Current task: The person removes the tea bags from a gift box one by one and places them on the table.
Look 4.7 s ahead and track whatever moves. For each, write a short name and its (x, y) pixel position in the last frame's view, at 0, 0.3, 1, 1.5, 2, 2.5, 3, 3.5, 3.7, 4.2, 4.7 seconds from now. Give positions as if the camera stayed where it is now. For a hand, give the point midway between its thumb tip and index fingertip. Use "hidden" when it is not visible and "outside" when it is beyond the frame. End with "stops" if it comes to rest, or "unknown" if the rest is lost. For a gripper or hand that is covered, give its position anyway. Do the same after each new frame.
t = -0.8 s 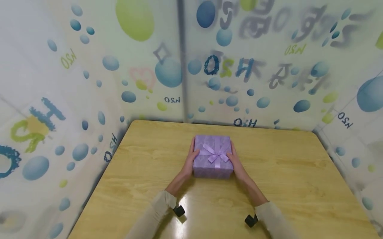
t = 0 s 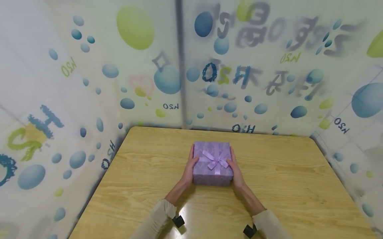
purple gift box lid with bow: (212, 161) (213, 160) (212, 159) (213, 159) (213, 157) (209, 152) (200, 152) (186, 153) (180, 155) (170, 157) (163, 158)
right hand: (227, 152) (227, 152) (227, 151) (228, 149) (230, 146) (227, 141) (217, 142) (202, 146) (196, 146) (186, 148) (177, 152)

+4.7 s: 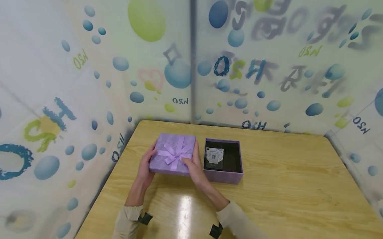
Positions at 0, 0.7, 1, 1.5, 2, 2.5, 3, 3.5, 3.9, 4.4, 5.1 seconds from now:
purple gift box lid with bow: (173, 154) (170, 155) (170, 156) (168, 155) (167, 156) stops
left hand: (155, 145) (150, 148) (152, 149) (149, 148) (148, 148) (147, 149) (147, 149) (156, 143) (186, 141) (203, 143) (203, 146)
right hand: (187, 148) (182, 150) (181, 151) (175, 151) (171, 157) (172, 160) (177, 163) (179, 181) (192, 179) (215, 152) (215, 161)

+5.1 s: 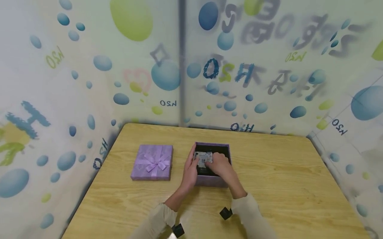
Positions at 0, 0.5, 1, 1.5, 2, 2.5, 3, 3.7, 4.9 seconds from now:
white and black tea bag packet: (203, 161) (203, 160) (204, 156) (204, 155) (215, 149) (232, 144) (241, 142) (245, 144) (243, 152)
right hand: (205, 165) (205, 160) (202, 155) (202, 153) (215, 147) (232, 142) (242, 139) (247, 140) (245, 150)

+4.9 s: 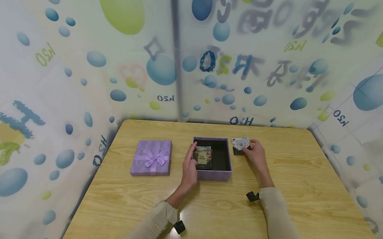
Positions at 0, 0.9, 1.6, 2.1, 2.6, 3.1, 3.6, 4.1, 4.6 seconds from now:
right hand: (244, 145) (244, 146) (243, 141) (230, 137) (208, 147) (203, 163) (204, 163) (205, 162) (201, 154)

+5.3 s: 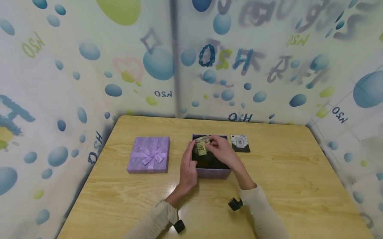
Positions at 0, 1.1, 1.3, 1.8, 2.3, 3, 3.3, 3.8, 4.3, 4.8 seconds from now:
dark tea bag packet with yellow label: (203, 148) (221, 137) (225, 135) (234, 133) (238, 133) (252, 136) (256, 137) (260, 139) (261, 141) (261, 143)
right hand: (203, 142) (224, 131) (229, 130) (237, 128) (243, 129) (256, 131) (260, 132) (263, 135) (265, 138) (265, 140)

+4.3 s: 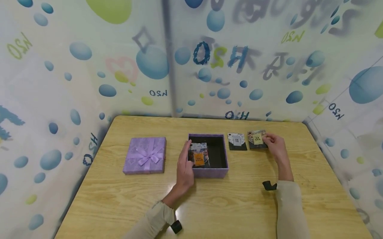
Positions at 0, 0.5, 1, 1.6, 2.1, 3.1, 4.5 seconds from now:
right hand: (261, 136) (262, 138) (262, 139) (263, 138) (256, 133) (209, 145) (200, 151)

